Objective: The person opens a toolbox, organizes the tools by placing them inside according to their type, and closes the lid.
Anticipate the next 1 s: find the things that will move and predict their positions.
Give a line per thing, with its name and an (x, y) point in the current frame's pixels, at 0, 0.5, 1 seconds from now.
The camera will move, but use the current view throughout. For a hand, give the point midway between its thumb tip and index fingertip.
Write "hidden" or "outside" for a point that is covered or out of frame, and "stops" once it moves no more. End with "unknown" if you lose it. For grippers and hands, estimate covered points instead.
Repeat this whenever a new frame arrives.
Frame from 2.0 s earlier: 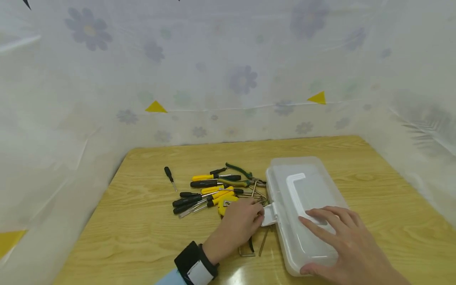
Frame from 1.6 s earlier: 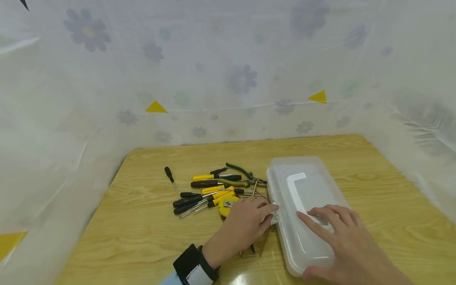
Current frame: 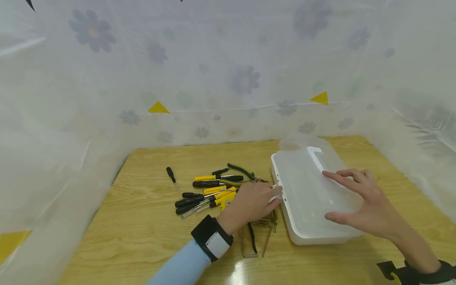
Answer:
right hand: (328, 196) (364, 180) (404, 175)

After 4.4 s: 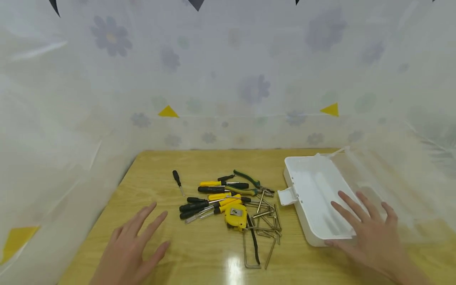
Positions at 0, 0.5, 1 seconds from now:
white plastic toolbox with clear lid: (324, 199) (331, 187) (334, 188)
left hand: (171, 227) (177, 209) (175, 212)
right hand: (331, 222) (321, 205) (233, 258)

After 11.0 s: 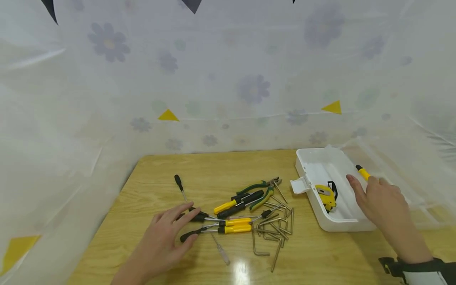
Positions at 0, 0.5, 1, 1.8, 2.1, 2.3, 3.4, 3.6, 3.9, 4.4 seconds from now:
yellow-handled screwdriver: (364, 173) (383, 175) stops
yellow-handled screwdriver: (234, 230) (234, 230) (234, 230) (238, 229) (267, 202) (287, 192) (367, 182) (375, 181) hidden hidden
left hand: (200, 222) (188, 215) (187, 217) (191, 217) (198, 215) (204, 217) (233, 232) (232, 232) (230, 232) (208, 224)
right hand: (359, 189) (264, 219) (240, 235) (252, 235) (279, 213) (295, 203) (373, 193) (377, 190) (381, 187) (359, 180)

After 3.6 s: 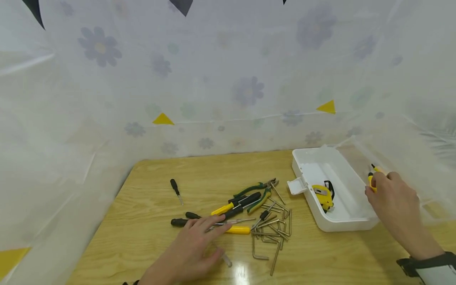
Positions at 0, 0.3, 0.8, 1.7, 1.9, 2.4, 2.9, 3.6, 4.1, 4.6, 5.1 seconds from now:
yellow-handled screwdriver: (371, 181) hidden hidden (386, 188) stops
yellow-handled screwdriver: (237, 230) (237, 230) (237, 230) (228, 232) (231, 231) (239, 224) (271, 193) (349, 176) (366, 180) (378, 185) (378, 185)
left hand: (231, 237) (228, 237) (206, 230) (181, 228) (182, 229) (181, 229) (186, 229) (228, 239) (234, 244) (221, 238) (206, 228)
right hand: (373, 189) (376, 186) (355, 179) (241, 236) (246, 237) (257, 231) (281, 202) (360, 188) (374, 192) (337, 189) (271, 217)

